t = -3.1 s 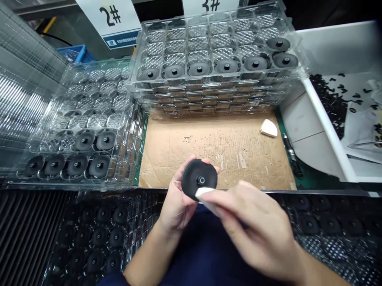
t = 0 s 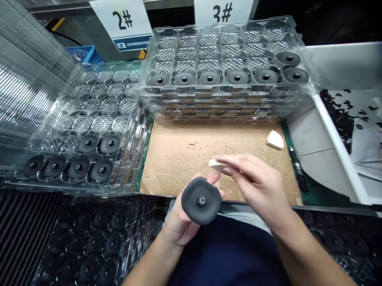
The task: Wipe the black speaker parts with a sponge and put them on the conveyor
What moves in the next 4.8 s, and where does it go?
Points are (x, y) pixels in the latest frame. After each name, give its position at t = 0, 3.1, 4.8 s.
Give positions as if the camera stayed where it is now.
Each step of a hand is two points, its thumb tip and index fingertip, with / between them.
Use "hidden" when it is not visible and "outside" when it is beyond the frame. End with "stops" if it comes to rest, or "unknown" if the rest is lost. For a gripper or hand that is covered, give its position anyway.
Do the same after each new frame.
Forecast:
black oval speaker part: (201, 201) (202, 188) (208, 202)
white wedge sponge: (218, 165) (191, 169) (199, 180)
left hand: (188, 211)/(202, 176) (198, 195)/(199, 170) (206, 195)/(215, 182)
right hand: (226, 176)/(211, 170) (214, 172)/(194, 173) (213, 181)/(194, 183)

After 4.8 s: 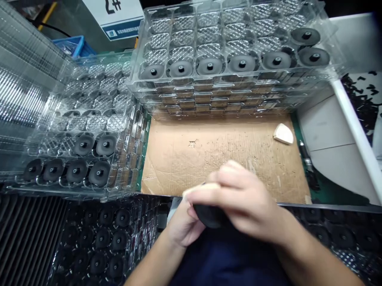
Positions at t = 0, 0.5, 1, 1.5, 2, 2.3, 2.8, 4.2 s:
black oval speaker part: (210, 213) (214, 201) (217, 186) (214, 177) (206, 193) (222, 200) (227, 214) (224, 211)
white wedge sponge: (200, 189) (237, 180) (213, 174) (242, 169) (195, 172) (203, 174) (214, 178) (223, 165)
left hand: (207, 207)/(218, 187) (206, 209)/(217, 178) (214, 196)/(210, 165) (211, 186)/(208, 158) (223, 197)/(216, 170) (227, 206)/(214, 168) (223, 216)/(229, 189) (236, 238)/(210, 187)
right hand: (215, 192)/(194, 192) (242, 184)/(231, 175) (241, 182)/(223, 174) (246, 173)/(237, 160) (224, 190)/(204, 181) (261, 194)/(233, 186) (246, 190)/(217, 184) (243, 217)/(231, 201)

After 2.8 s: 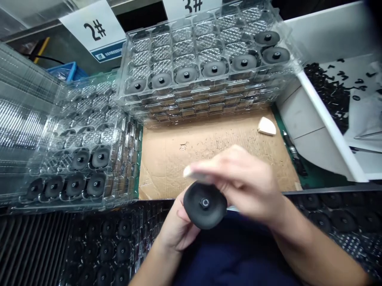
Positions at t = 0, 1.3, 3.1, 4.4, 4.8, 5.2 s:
white wedge sponge: (196, 174) (214, 164) stops
left hand: (197, 205)/(210, 183) (222, 228)/(191, 182) outside unknown
right hand: (211, 179)/(188, 177) (228, 208)/(214, 194) (199, 208)/(201, 203) unknown

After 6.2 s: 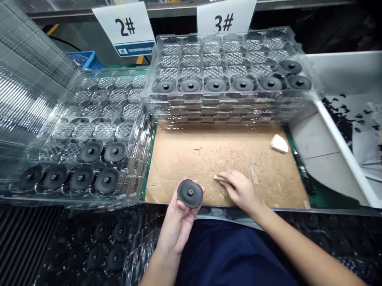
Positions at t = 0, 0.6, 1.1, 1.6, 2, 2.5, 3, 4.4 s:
white wedge sponge: (220, 178) (205, 195) (231, 181) (248, 172) (242, 200) (220, 182) (235, 184) (232, 190)
black oval speaker part: (190, 193) (214, 183) (229, 189) (249, 197) (238, 192) (229, 207) (241, 210) hidden
left hand: (181, 199)/(186, 181) (221, 203)/(214, 180) unknown
right hand: (221, 179)/(216, 175) (226, 199)/(208, 190) (268, 196)/(238, 199) (253, 172)/(243, 165) (246, 198)/(235, 191) (245, 204)/(223, 192) (269, 189)/(243, 186) (261, 204)/(239, 197)

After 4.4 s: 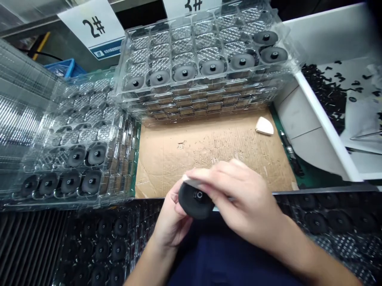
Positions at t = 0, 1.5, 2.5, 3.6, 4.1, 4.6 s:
white wedge sponge: (192, 180) (213, 178) hidden (224, 257) (265, 186) hidden
black oval speaker part: hidden (190, 209) hidden (195, 208) (203, 200) (200, 196)
right hand: (208, 192)/(189, 187) (221, 185)/(204, 183) (209, 258)/(181, 248) (227, 234)/(207, 229) (258, 192)/(244, 168) (208, 224)/(186, 211)

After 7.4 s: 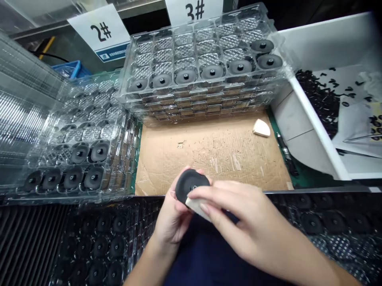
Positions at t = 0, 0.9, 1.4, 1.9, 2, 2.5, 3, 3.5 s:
white wedge sponge: (198, 207) (191, 203) (213, 165) stops
black oval speaker part: (192, 188) (193, 196) (194, 201) (203, 194) (205, 194) (208, 212) (216, 207) (111, 179)
right hand: (194, 198)/(180, 193) (209, 200)/(187, 201) (219, 163)/(214, 155) (226, 174)/(219, 172) (227, 178)/(221, 175) (219, 220)/(214, 215) (227, 214)/(229, 208) (235, 166)/(233, 163)

